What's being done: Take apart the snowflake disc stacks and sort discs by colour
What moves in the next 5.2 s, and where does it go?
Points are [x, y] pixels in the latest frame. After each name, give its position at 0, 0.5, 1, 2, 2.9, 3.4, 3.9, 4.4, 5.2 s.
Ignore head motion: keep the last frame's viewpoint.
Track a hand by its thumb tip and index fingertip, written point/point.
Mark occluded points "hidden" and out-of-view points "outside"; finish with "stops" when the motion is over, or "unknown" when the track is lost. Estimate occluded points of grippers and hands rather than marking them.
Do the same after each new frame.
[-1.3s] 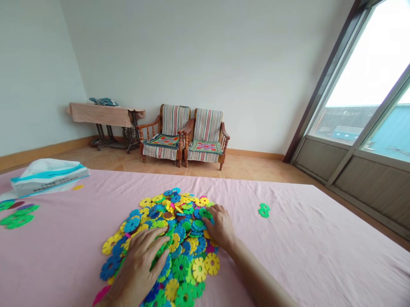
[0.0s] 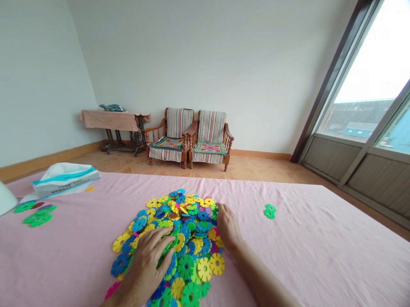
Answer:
green snowflake disc: [215, 210] [243, 210] [270, 210] stops
green snowflake disc: hidden hidden hidden [215, 205] [265, 214] stops
yellow snowflake disc: hidden hidden hidden hidden [204, 202] [200, 204] [251, 216] [291, 258] [291, 258]
yellow snowflake disc: hidden hidden hidden hidden hidden hidden [255, 219] [311, 274] [311, 274]
left hand: [172, 249]/[177, 239] [171, 248]/[177, 238] [170, 249]/[176, 240] [170, 249]/[176, 239] [170, 250]/[176, 240] [171, 248]/[178, 239] [172, 247]/[177, 240] [177, 250]/[182, 242] [187, 273]/[193, 255]
right hand: [223, 213]/[216, 206] [260, 200]/[258, 195] unknown

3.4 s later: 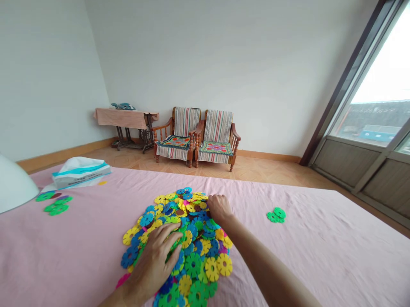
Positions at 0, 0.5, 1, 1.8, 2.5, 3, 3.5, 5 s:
yellow snowflake disc: [206, 203] [259, 218] [300, 263] stops
yellow snowflake disc: hidden [263, 221] [325, 283] stops
blue snowflake disc: hidden hidden hidden hidden [223, 236] [250, 217] hidden [240, 204]
left hand: [179, 244]/[185, 236] [180, 243]/[185, 237] [185, 246]/[190, 239] [194, 270]/[200, 253] [192, 264]/[198, 252] [192, 262]/[198, 252] [191, 264]/[199, 254] [185, 255]/[194, 248]
right hand: [211, 206]/[210, 204] [261, 215]/[259, 218] [308, 233]/[309, 240] [225, 257]/[222, 247] [228, 244]/[223, 244] [256, 220]/[257, 230] unknown

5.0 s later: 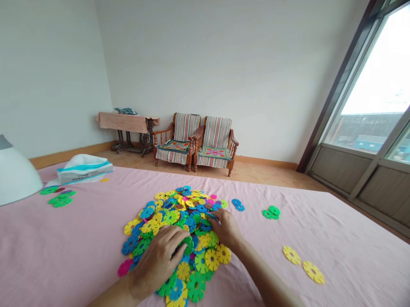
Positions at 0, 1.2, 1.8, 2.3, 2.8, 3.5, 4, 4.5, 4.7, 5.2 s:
green snowflake disc: hidden [210, 219] [242, 210] [257, 211] [272, 212] stops
yellow snowflake disc: hidden hidden hidden [227, 255] [227, 255] [228, 251] [220, 260] [221, 262] [220, 260] [282, 246]
left hand: [184, 243]/[192, 236] [183, 234]/[184, 236] [181, 234]/[183, 228] [184, 239]/[189, 236] [195, 251]/[202, 235] [206, 242]/[211, 240] [205, 253]/[214, 252] [194, 252]/[202, 239] [195, 250]/[204, 238] [200, 244]/[208, 236]
right hand: [211, 219]/[209, 222] [209, 215]/[206, 220] [246, 208]/[243, 209] [263, 213]/[258, 213] [220, 251]/[215, 232] [226, 244]/[219, 239] [220, 254]/[216, 250] [226, 247]/[222, 250] [228, 246]/[222, 250] [290, 232]/[288, 238]

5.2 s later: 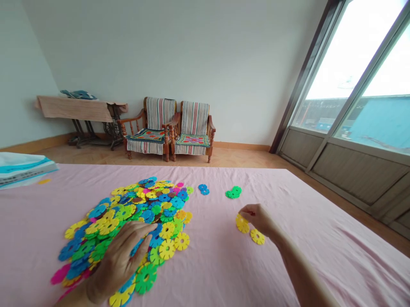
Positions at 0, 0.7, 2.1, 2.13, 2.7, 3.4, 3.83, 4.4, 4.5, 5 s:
green snowflake disc: [234, 193] [234, 193] [234, 193] [234, 193] [234, 193] [224, 195] [218, 198] [213, 202] stops
yellow snowflake disc: [242, 221] [229, 221] [229, 221] [229, 221] [229, 221] hidden hidden hidden hidden hidden
yellow snowflake disc: [182, 241] [182, 241] [192, 224] [199, 222] [224, 225] stops
yellow snowflake disc: hidden hidden hidden hidden hidden hidden hidden [161, 237] [160, 239] [208, 218]
left hand: [148, 238]/[156, 229] [148, 234]/[156, 228] [148, 239]/[156, 235] [148, 239]/[155, 235] [147, 239]/[155, 236] [147, 239]/[155, 237] [146, 239]/[155, 238] [144, 235]/[152, 232] stops
right hand: [243, 210]/[241, 215] [248, 238]/[238, 218] [199, 225]/[194, 227] [203, 221]/[198, 222] [230, 196]/[239, 183] [224, 201]/[227, 188] [215, 199]/[216, 192] [163, 244]/[156, 232] [164, 242]/[157, 238] [208, 211]/[205, 218]

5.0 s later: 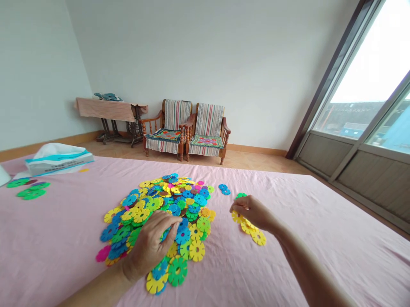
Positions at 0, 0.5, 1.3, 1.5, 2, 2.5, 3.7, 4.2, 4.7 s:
yellow snowflake disc: [238, 216] [252, 237] [252, 237] [252, 237] [252, 237] [252, 237] hidden hidden hidden
yellow snowflake disc: [197, 250] [197, 250] [221, 224] [241, 229] [247, 227] [247, 227] hidden hidden hidden
yellow snowflake disc: hidden hidden [196, 227] [196, 227] [196, 227] [205, 220] [247, 243] stops
right hand: [234, 209]/[231, 216] [204, 256]/[200, 245] [223, 219]/[217, 226] [237, 217]/[239, 228] [197, 238]/[192, 223] [204, 220]/[199, 223] [248, 209]/[246, 214] [218, 233]/[211, 221] [217, 233]/[215, 223]

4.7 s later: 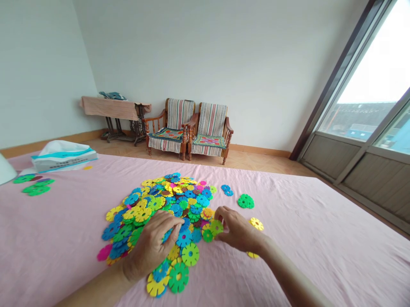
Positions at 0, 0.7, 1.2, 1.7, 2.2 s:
lime green snowflake disc: [217, 228] [202, 252] [196, 261] [217, 216] [202, 231]
lime green snowflake disc: [190, 254] [190, 254] [191, 259] [208, 232] hidden
left hand: [180, 225]/[185, 225] [181, 226]/[186, 227] [181, 226]/[186, 227] [181, 227]/[186, 228] [189, 241]/[195, 219]
right hand: [220, 235]/[217, 225] [208, 253]/[201, 245] [203, 264]/[198, 253] [219, 217]/[218, 214] [205, 231]/[204, 220]

